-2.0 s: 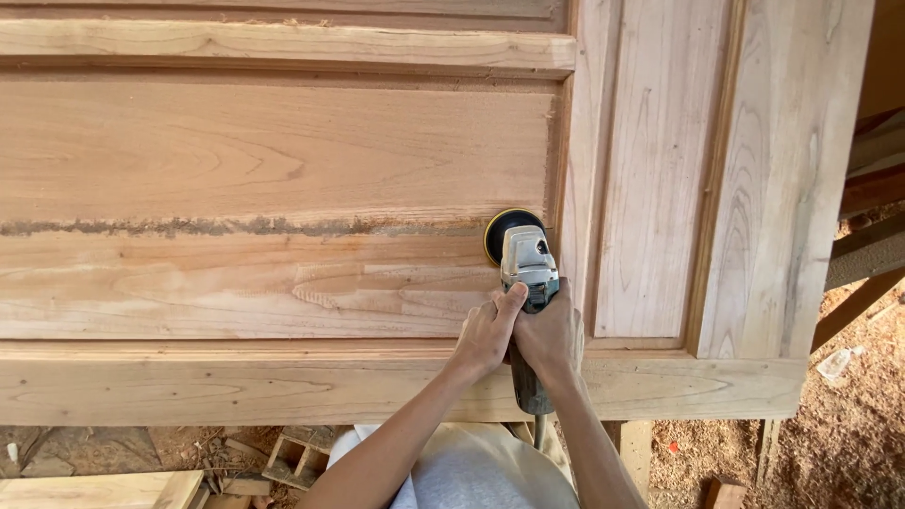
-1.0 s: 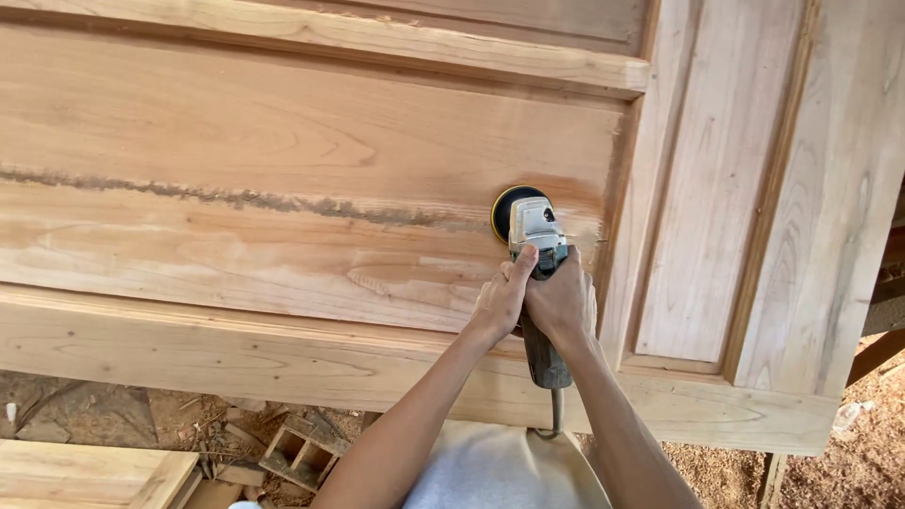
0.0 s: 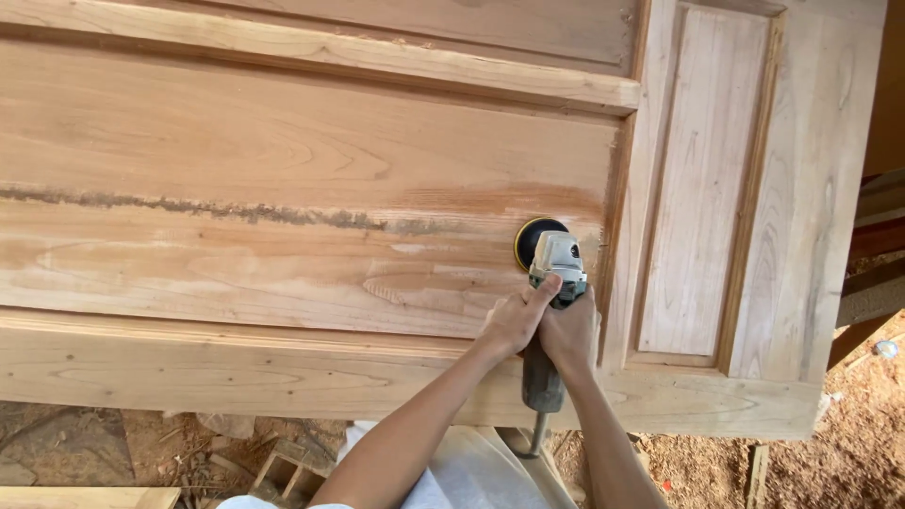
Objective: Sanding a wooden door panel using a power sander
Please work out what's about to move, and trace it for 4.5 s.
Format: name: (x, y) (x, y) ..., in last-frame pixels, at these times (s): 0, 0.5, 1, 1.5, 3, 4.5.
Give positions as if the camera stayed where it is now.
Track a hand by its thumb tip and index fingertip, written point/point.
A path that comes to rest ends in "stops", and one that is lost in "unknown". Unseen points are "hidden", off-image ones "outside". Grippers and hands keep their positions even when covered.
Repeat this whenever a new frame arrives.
corded angle grinder with sanding disc: (556, 290) (567, 299) (588, 290) (573, 308) (564, 313) (475, 297)
left hand: (569, 281)/(545, 311) (583, 289)/(548, 323) (594, 277)/(554, 314) (567, 296)/(529, 326) (577, 294)/(546, 334) (471, 283)/(470, 317)
right hand: (533, 281)/(563, 286) (550, 285)/(567, 303) (583, 277)/(595, 297) (576, 297)/(587, 315) (549, 306)/(567, 317) (441, 301)/(498, 282)

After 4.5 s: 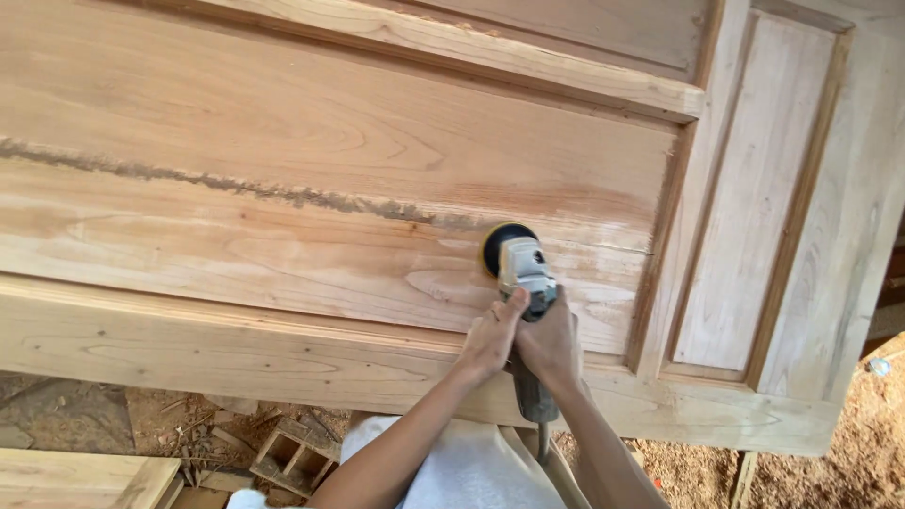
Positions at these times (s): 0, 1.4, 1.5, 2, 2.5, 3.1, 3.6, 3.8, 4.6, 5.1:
corded angle grinder with sanding disc: (532, 298) (510, 262) (519, 253) (370, 239) (474, 254) (538, 266) (291, 212) (237, 222) (425, 246) (420, 225)
left hand: (535, 286)/(517, 316) (501, 241)/(492, 276) (516, 236)/(504, 273) (343, 226)/(365, 254) (471, 245)/(465, 270) (537, 250)/(522, 286) (261, 190)/(308, 231) (194, 203)/(250, 240) (397, 216)/(413, 266) (388, 196)/(412, 247)
right hand: (503, 301)/(553, 285) (481, 254)/(508, 257) (494, 240)/(522, 248) (331, 251)/(386, 226) (436, 256)/(484, 246) (508, 259)/(541, 261) (250, 219)/(309, 209) (188, 230)/(263, 215) (410, 238)/(445, 248) (374, 226)/(426, 222)

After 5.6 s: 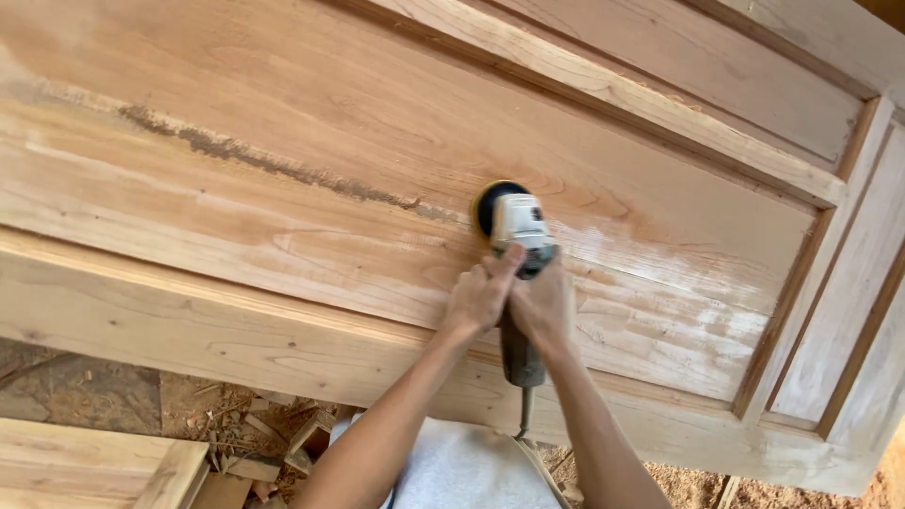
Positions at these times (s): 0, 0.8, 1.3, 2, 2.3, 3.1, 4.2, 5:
corded angle grinder with sanding disc: (523, 259) (437, 244) (477, 297) (502, 301) (542, 328) (688, 367) (719, 378) (711, 399)
left hand: (527, 247)/(500, 279) (425, 232)/(428, 268) (478, 291)/(467, 327) (508, 293)/(494, 316) (549, 315)/(521, 331) (723, 359)/(662, 367) (752, 385)/(710, 404) (727, 406)/(690, 427)
right hand: (495, 257)/(535, 248) (401, 254)/(448, 236) (448, 302)/(485, 285) (471, 305)/(492, 310) (522, 323)/(533, 330) (666, 357)/(666, 373) (689, 381)/(695, 381) (694, 405)/(703, 400)

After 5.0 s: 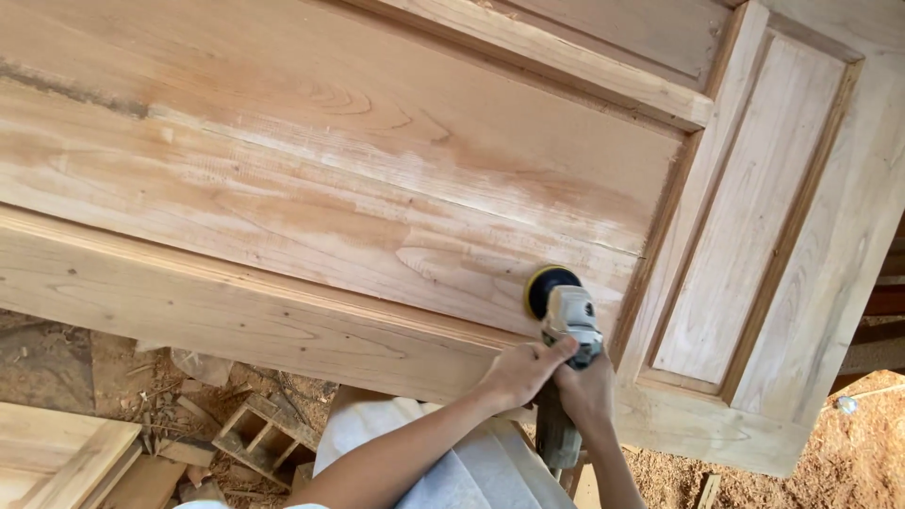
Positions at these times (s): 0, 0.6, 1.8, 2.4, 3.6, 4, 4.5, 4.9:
corded angle grinder with sanding disc: (570, 346) (586, 325) (546, 331) (603, 364) (619, 320) (578, 337) (605, 356) (502, 340)
left hand: (576, 350)/(555, 382) (590, 319)/(570, 356) (536, 330)/(524, 357) (595, 356)/(560, 395) (625, 305)/(591, 348) (574, 329)/(560, 365) (608, 346)/(577, 353) (484, 337)/(499, 381)
right hand: (544, 352)/(567, 350) (556, 327)/(577, 322) (525, 334)/(544, 330) (595, 356)/(601, 361) (610, 317)/(617, 322) (571, 346)/(584, 340) (594, 350)/(599, 359) (491, 344)/(519, 337)

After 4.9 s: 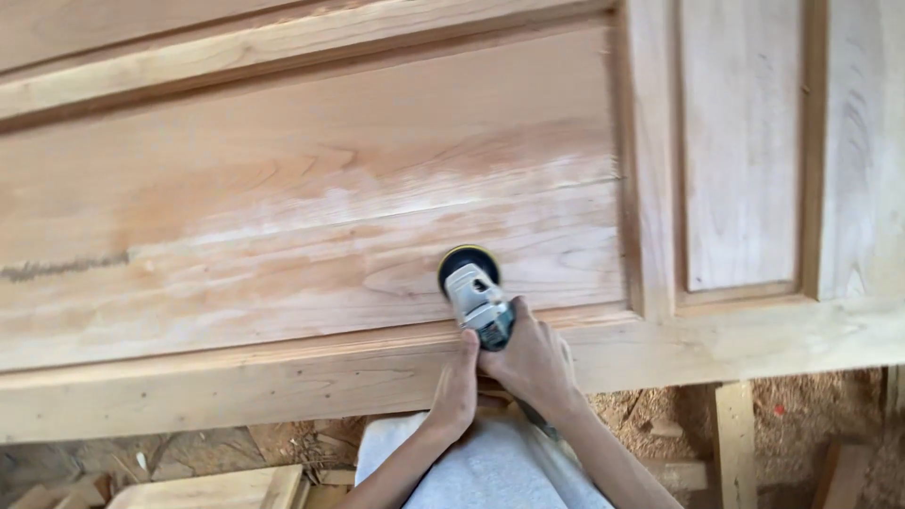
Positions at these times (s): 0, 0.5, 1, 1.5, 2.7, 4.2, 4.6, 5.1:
corded angle grinder with sanding disc: (489, 327) (492, 343) (284, 340) (464, 289) (165, 341) (249, 319) (302, 329) (219, 351)
left hand: (468, 331)/(509, 364) (470, 346)/(462, 393) (239, 341)/(302, 335) (427, 285)/(457, 332) (113, 349)/(203, 357) (209, 323)/(269, 343) (254, 334)/(315, 353) (170, 356)/(242, 364)
right hand: (469, 340)/(509, 316) (474, 360)/(495, 337) (262, 368)/(314, 324) (444, 298)/(476, 289) (124, 364)/(196, 323) (211, 338)/(261, 309) (295, 339)/(315, 317) (195, 372)/(256, 328)

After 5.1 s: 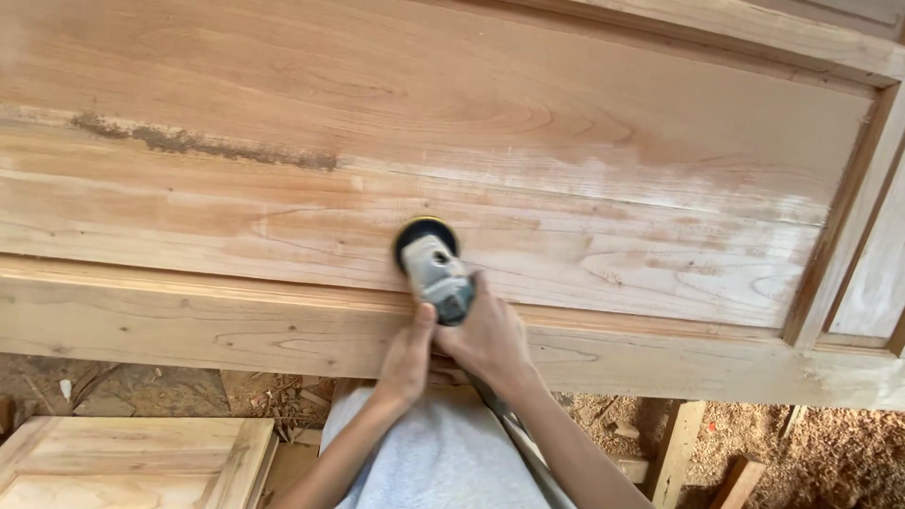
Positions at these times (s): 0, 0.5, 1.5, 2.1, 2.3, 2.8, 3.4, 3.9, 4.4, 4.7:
corded angle grinder with sanding disc: (445, 298) (558, 325) (491, 304) (423, 291) (282, 275) (166, 250) (208, 274) (400, 320) (82, 245) outside
left hand: (436, 296)/(451, 316) (548, 322)/(521, 377) (487, 309)/(488, 326) (416, 296)/(442, 325) (241, 274)/(306, 303) (104, 240)/(223, 277) (185, 281)/(262, 291) (369, 321)/(404, 363) outside/(115, 256) outside
right hand: (422, 317)/(463, 280) (531, 332)/(550, 325) (459, 318)/(491, 282) (380, 311)/(446, 265) (246, 296)/(310, 253) (120, 281)/(193, 234) (141, 305)/(222, 271) (367, 329)/(401, 309) (50, 276)/(127, 237) outside

